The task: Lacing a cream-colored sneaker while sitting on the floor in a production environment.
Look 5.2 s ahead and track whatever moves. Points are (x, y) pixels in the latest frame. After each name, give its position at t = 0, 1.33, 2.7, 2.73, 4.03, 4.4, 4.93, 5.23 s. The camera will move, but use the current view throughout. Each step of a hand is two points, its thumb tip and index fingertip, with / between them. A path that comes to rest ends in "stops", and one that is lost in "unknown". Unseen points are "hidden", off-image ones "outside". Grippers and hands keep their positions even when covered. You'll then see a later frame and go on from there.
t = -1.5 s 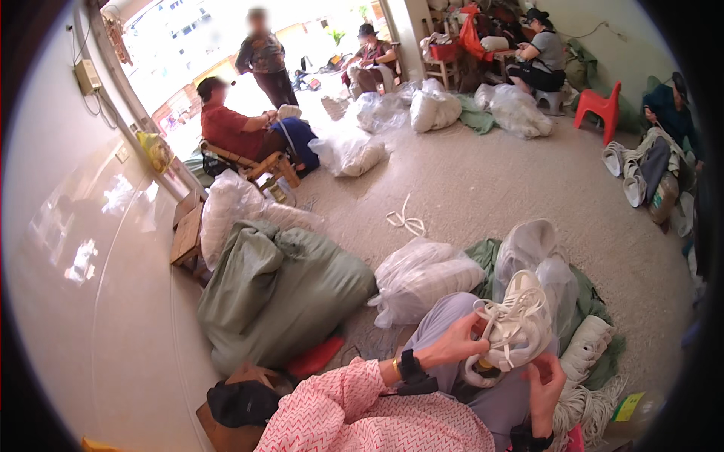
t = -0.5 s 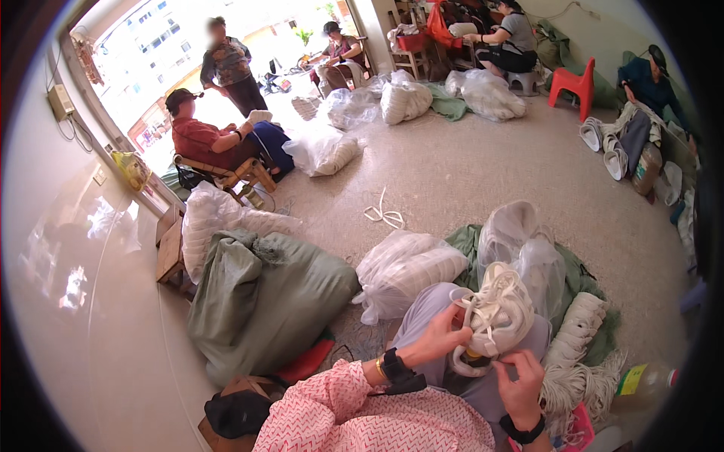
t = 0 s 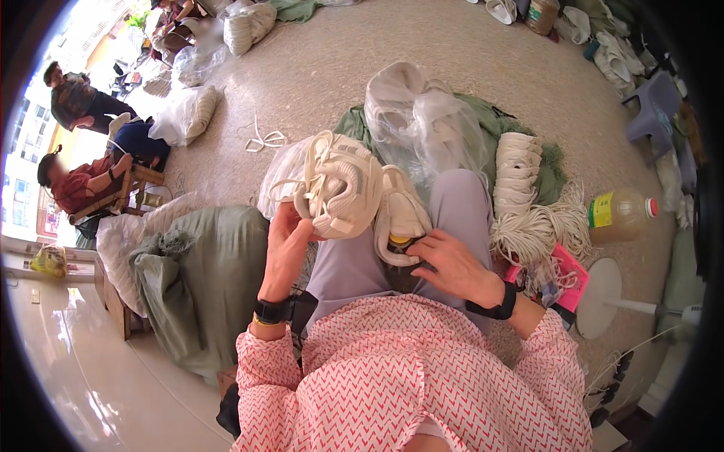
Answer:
laced cream sneaker upper: (339, 186) (400, 212) hidden hidden hidden hidden hidden hidden
unlaced cream sneaker upper: (399, 215) (550, 164) (399, 216) (401, 214) (406, 215) (409, 215) (406, 216) (402, 217)
left hand: (312, 220)/(315, 198) (361, 233)/(356, 223) (397, 243)/(381, 229) (399, 245)/(382, 229) (399, 252)/(387, 223) (400, 251)/(390, 224) (390, 253)/(380, 235) (384, 254)/(375, 234)
right hand: (418, 274)/(412, 254) (595, 192)/(585, 179) (413, 276)/(414, 263) (414, 276)/(415, 262) (417, 272)/(398, 259) (416, 281)/(408, 264) (406, 279)/(400, 268) (402, 278)/(393, 272)

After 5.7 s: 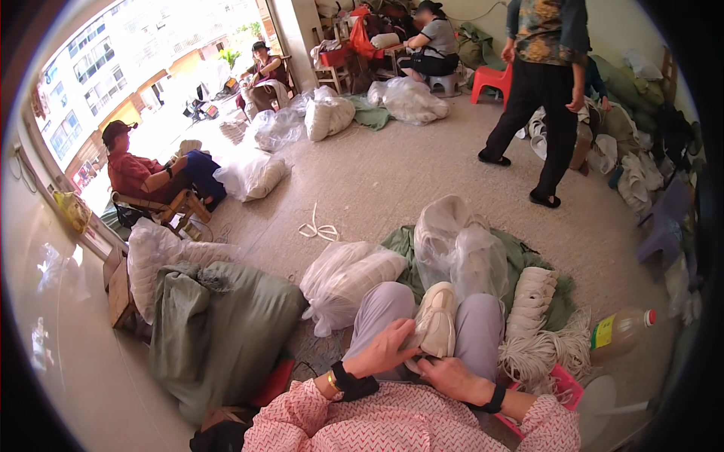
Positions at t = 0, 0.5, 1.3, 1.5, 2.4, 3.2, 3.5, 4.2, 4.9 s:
flat cream shoelace: hidden hidden hidden hidden (513, 359) (539, 336) (561, 310) (471, 296) (453, 333)
left hand: (414, 349)/(414, 328) (408, 343)/(410, 322) (399, 346)/(404, 326) (399, 348)/(404, 327) (398, 350)/(401, 331) (402, 348)/(402, 331) (403, 349)/(402, 332) (409, 324)/(412, 313) (437, 335)/(442, 345)
right hand: (424, 374)/(422, 366) (445, 378)/(444, 366) (505, 345)/(504, 342) (518, 362)/(521, 362) (514, 356)/(516, 357) (545, 330)/(542, 334) (577, 300)/(572, 305) (479, 296)/(478, 296) (475, 333)/(473, 330)

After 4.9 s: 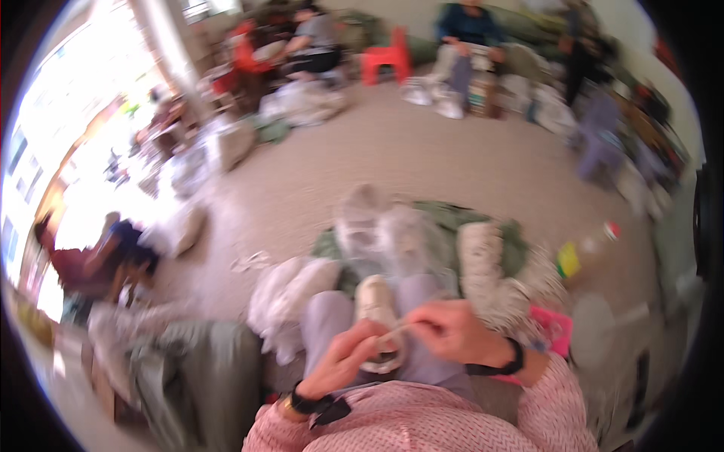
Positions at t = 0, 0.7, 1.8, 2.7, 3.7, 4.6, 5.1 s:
flat cream shoelace: (394, 331) (447, 303) (430, 322) hidden (428, 319) (394, 321) (390, 318)
left hand: (377, 338)/(388, 345) (336, 331)/(362, 341) (383, 327)/(378, 335) (391, 339)/(382, 333) (369, 350)/(367, 341) (368, 334)/(355, 335) (373, 325)/(358, 326)
right hand: (417, 325)/(414, 322) (539, 267)/(540, 271) (530, 274)/(528, 272) (450, 305)/(451, 308) (402, 348)/(405, 343) (393, 322)/(398, 320) (392, 318)/(397, 318)

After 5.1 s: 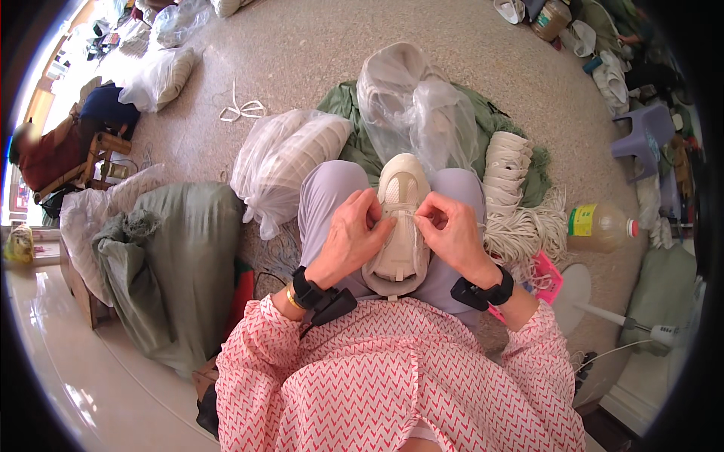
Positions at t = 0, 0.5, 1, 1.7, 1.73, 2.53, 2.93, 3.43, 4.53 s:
flat cream shoelace: (414, 215) (416, 213) (414, 213) (413, 213) (413, 213) (407, 214) (402, 209) (399, 206) (458, 213)
left hand: (391, 219)/(373, 216) (392, 218)/(373, 216) (393, 219)/(374, 216) (393, 219)/(375, 216) (393, 218)/(374, 216) (390, 217)/(376, 212) (389, 216)/(376, 211) (388, 213)/(382, 205) (357, 210)/(354, 205)
right hand: (418, 216)/(423, 217) (421, 214)/(424, 216) (416, 213)/(419, 217) (416, 214)/(418, 219) (416, 213)/(418, 218) (411, 217)/(416, 217) (406, 211)/(411, 210) (410, 208)/(415, 206) (383, 217)/(390, 207)

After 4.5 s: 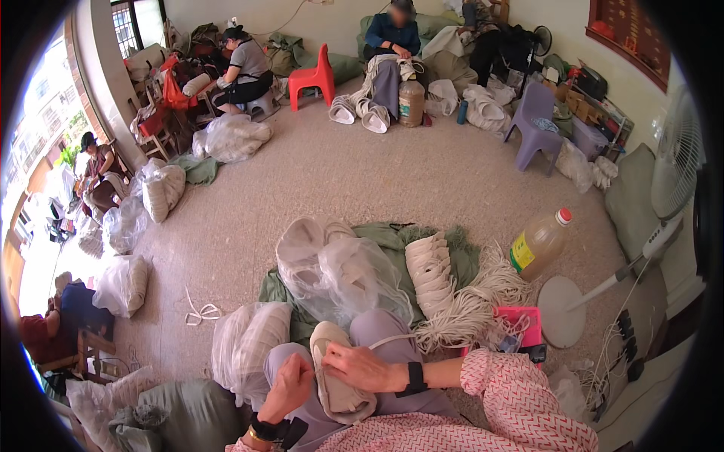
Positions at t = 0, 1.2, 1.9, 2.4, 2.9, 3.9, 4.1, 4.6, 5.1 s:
flat cream shoelace: (385, 340) (340, 357) (320, 364) (328, 365) (335, 363) (313, 372) (318, 370) (334, 362) (320, 368)
left hand: (308, 372)/(303, 370) (322, 368)/(319, 361) (234, 381)/(235, 377) (115, 406)/(117, 408) (103, 411)/(105, 414) (77, 412)/(78, 413) unknown
right hand: (328, 370)/(329, 362) (357, 353)/(349, 346) (388, 345)/(385, 342) (477, 302)/(469, 300) (492, 288)/(487, 284) (572, 261)/(567, 260) (572, 247)/(568, 245) (589, 260)/(587, 259) (605, 235)/(610, 231)

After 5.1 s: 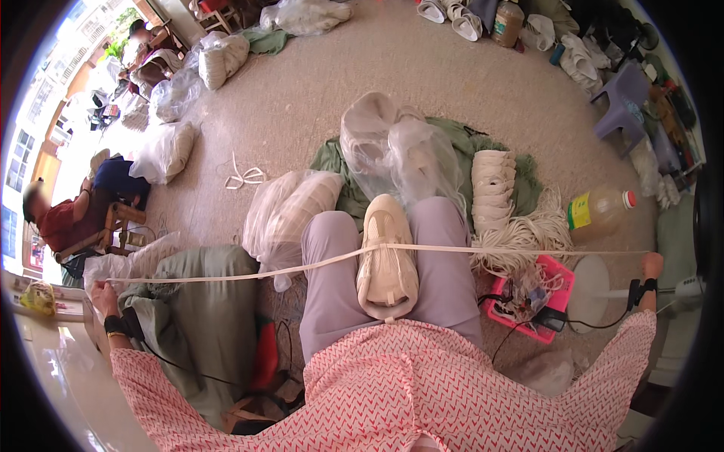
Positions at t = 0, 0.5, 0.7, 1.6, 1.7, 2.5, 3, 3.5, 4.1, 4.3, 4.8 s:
flat cream shoelace: (385, 245) (405, 245) (397, 245) (395, 242) (395, 243) (396, 240) (398, 240) (400, 242) (394, 241) stops
left hand: (102, 255)/(103, 260) (91, 252)/(93, 254) (147, 257)/(149, 260) (367, 254)/(364, 252) (366, 252)/(364, 249) (371, 244)/(368, 243) (377, 238)/(373, 238) (380, 242)/(375, 240) (375, 242)/(367, 239) stops
right hand: (645, 264)/(650, 264) (649, 238)/(644, 243) (625, 235)/(621, 237) (422, 235)/(423, 226) (421, 236)/(417, 219) (415, 236)/(413, 225) (414, 236)/(412, 227) (414, 235)/(415, 229) (408, 235)/(416, 232) (407, 237)/(410, 234) (404, 244)/(410, 237)

